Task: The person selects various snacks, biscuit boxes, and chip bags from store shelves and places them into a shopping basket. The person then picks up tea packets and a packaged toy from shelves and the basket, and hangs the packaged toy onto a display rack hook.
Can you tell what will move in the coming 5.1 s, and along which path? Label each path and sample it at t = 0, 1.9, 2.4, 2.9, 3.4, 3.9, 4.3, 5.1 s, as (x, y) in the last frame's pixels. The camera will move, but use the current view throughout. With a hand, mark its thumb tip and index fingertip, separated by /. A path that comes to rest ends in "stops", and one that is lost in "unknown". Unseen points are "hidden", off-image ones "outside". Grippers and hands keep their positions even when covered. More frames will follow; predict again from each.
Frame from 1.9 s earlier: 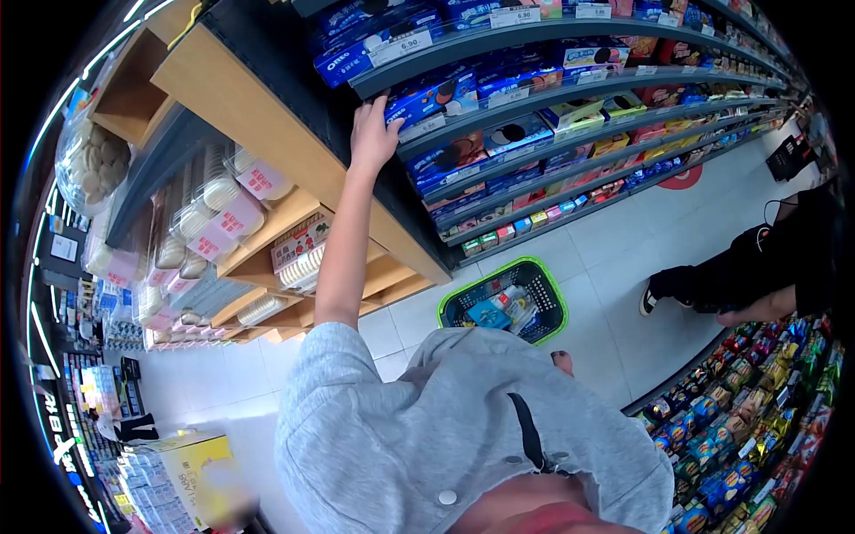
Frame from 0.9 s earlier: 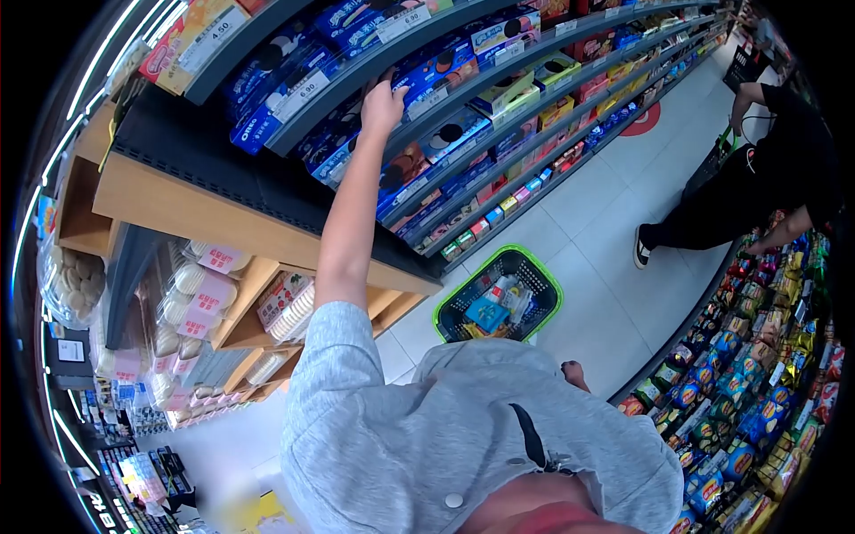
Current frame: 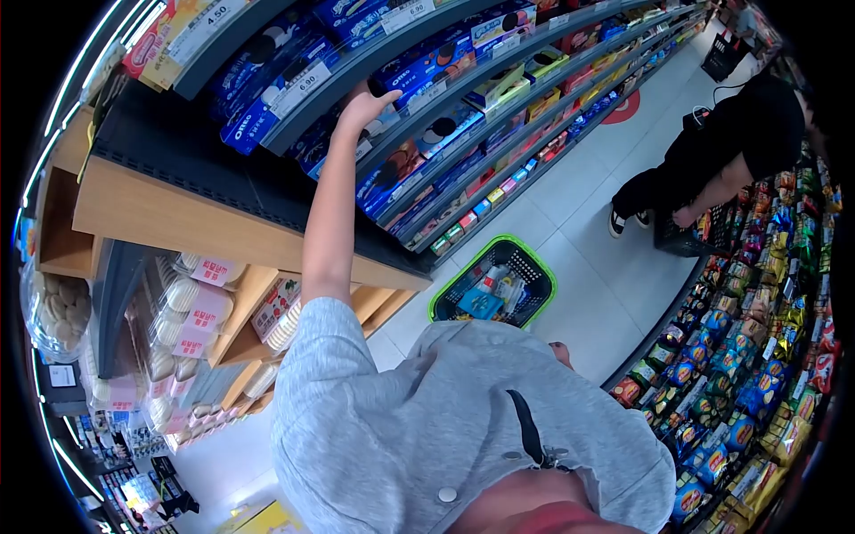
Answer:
blue and brown Oreo box: (427, 65) (400, 88) (524, 209) (475, 222) (410, 85) (425, 76) (421, 93) (421, 93)
left hand: (400, 92)/(367, 68) (386, 93)/(375, 90) (517, 249)/(486, 219) (447, 190)/(443, 150) (406, 104)/(380, 93) (407, 88)/(382, 74) (414, 121)/(397, 103) (515, 292)/(515, 292)

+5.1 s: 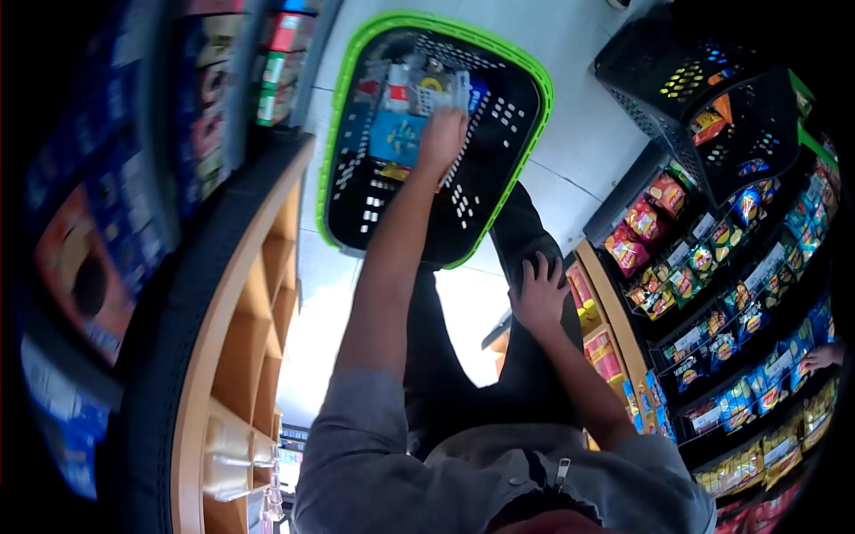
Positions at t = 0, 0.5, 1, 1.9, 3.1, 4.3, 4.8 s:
blue and white Oreo box: (476, 93) (459, 110) (369, 252) hidden hidden hidden hidden
yellow Lay's chip bag: (393, 171) (393, 171) (393, 171) (393, 171) (393, 171) (410, 156) (416, 157)
left hand: (462, 124)/(462, 122) (450, 124)/(446, 104) (319, 303)/(324, 275) unknown
right hand: (517, 289)/(530, 263) (518, 285)/(531, 265) (510, 290)/(516, 282) (577, 264)/(581, 250) (566, 262)/(563, 250) (503, 291)/(521, 260) (506, 287)/(524, 259)

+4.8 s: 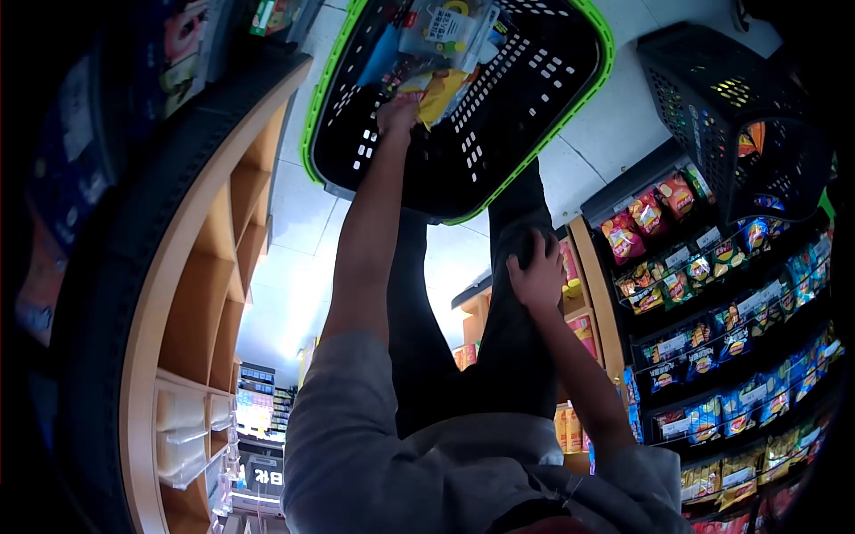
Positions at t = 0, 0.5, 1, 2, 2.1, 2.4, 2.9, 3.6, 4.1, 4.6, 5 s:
yellow Lay's chip bag: (432, 92) (501, 226) (579, 430) (686, 529) (694, 515) (701, 495) outside outside outside (687, 506) (687, 521)
left hand: (421, 103)/(415, 99) (482, 231)/(480, 225) (554, 459)/(562, 456) (565, 367)/(569, 357) (572, 378)/(576, 368) (535, 307)/(532, 296) outside (666, 530)/(689, 523) (654, 478)/(670, 464) (597, 407)/(603, 387) (480, 342)/(471, 326)
right hand: (514, 259)/(539, 230) (553, 253)/(560, 236) (584, 409)/(572, 399) (679, 526)/(674, 527) (685, 513)/(680, 510) (696, 498)/(694, 493) outside outside outside (688, 511)/(678, 514) (687, 482)/(690, 484)

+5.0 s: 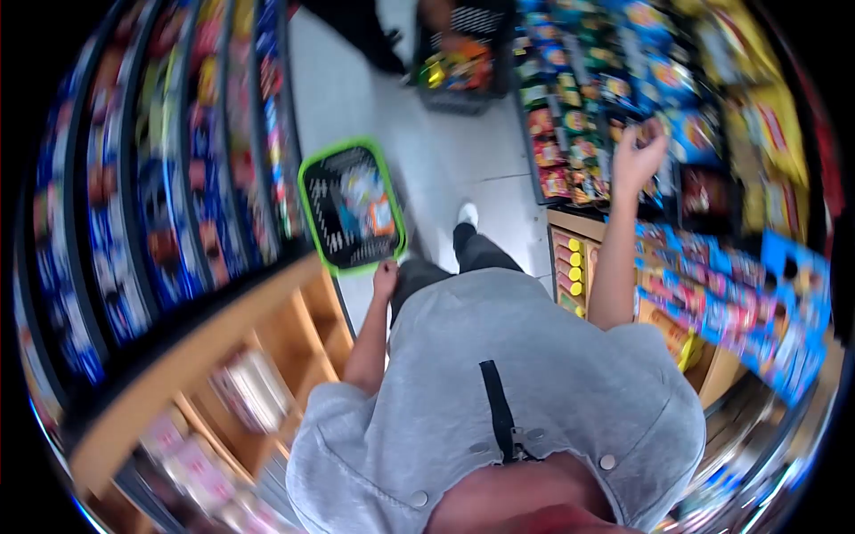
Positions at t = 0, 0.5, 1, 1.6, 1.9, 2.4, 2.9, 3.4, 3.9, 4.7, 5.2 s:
blue Lay's chip bag: hidden hidden hidden (374, 221) (374, 221) (376, 232) (439, 258) (623, 200) (700, 155) (688, 128) (688, 132)
black shopping basket with green handle: (353, 206) (353, 206) (366, 235) (380, 243) stops
clear plastic toy package: (361, 186) (361, 186) (361, 186) (385, 250) (394, 274) stops
left hand: (394, 262)/(395, 264) (385, 267)/(377, 250) (402, 272)/(400, 262) (418, 293)/(416, 278) (421, 295)/(419, 280) (391, 282)/(382, 276) (349, 272)/(342, 273) (378, 273)/(372, 272) (432, 289)/(432, 289) (405, 295)/(406, 296) (402, 304)/(402, 306)
right hand: (630, 132)/(650, 129) (398, 249)/(397, 245) (387, 226)/(394, 221) (390, 263)/(390, 247) (389, 238)/(395, 237) (385, 237)/(390, 234) (451, 271)/(454, 268) (634, 232)/(631, 236) (707, 169)/(694, 178) (696, 136)/(696, 153) (675, 141)/(700, 156)

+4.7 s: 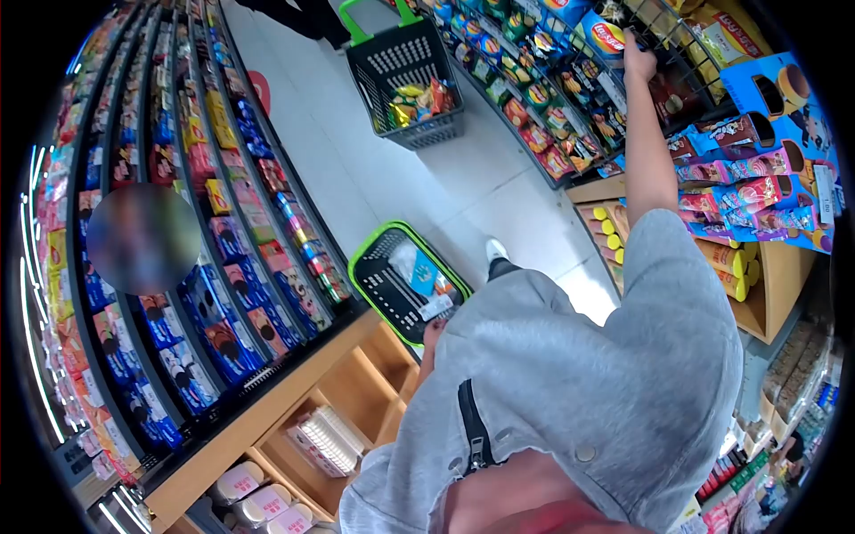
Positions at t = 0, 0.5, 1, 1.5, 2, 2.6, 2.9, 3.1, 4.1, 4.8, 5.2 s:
black shopping basket with green handle: (409, 282) (409, 282) (409, 282) (407, 287) (392, 295) (398, 328) (431, 340) (443, 349) (468, 426) (584, 470) (610, 482)
left hand: (442, 320)/(445, 321) (438, 329)/(441, 331) (435, 340)/(437, 342) (384, 311)/(378, 312) (368, 319)/(364, 319) (407, 404)/(400, 400) (458, 414)/(451, 414) (478, 424)/(470, 420) (501, 486)/(496, 482) (532, 513)/(531, 509) (540, 512)/(540, 508)
right hand: (618, 36)/(634, 54) (608, 55)/(644, 56) (487, 231)/(487, 221) (424, 256)/(430, 241) (417, 270)/(421, 268) (459, 361)/(462, 355) (510, 375)/(513, 371) (528, 384)/(529, 380) (542, 464)/(542, 461) (569, 511)/(571, 509) (556, 522)/(559, 520)

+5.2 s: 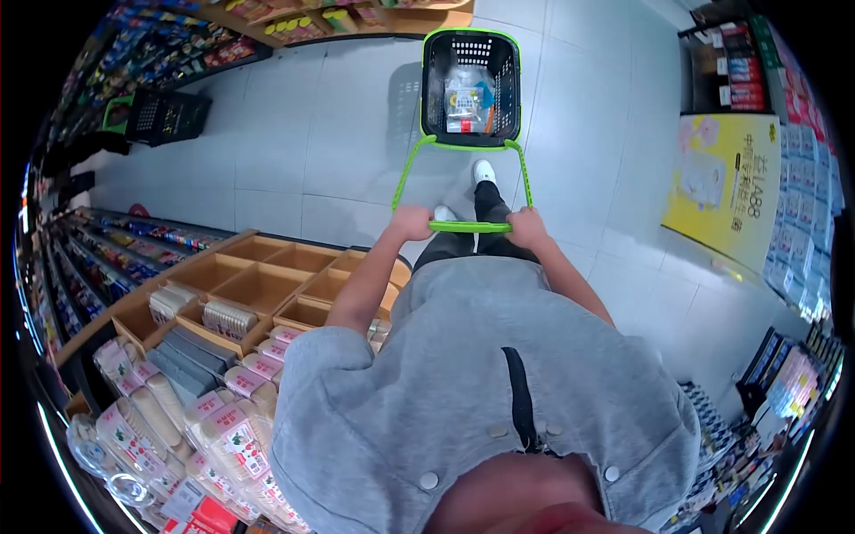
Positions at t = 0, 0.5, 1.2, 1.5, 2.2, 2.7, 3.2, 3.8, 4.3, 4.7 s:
black shopping basket with green handle: (470, 88) (527, 75) outside outside outside hidden hidden hidden hidden hidden
left hand: (431, 228)/(428, 224) (462, 211)/(459, 208) (502, 62)/(498, 61) (520, 36)/(514, 36) outside outside unknown
right hand: (509, 233)/(514, 228) (549, 243)/(558, 230) (621, 123)/(620, 121) (613, 88)/(611, 89) outside outside unknown

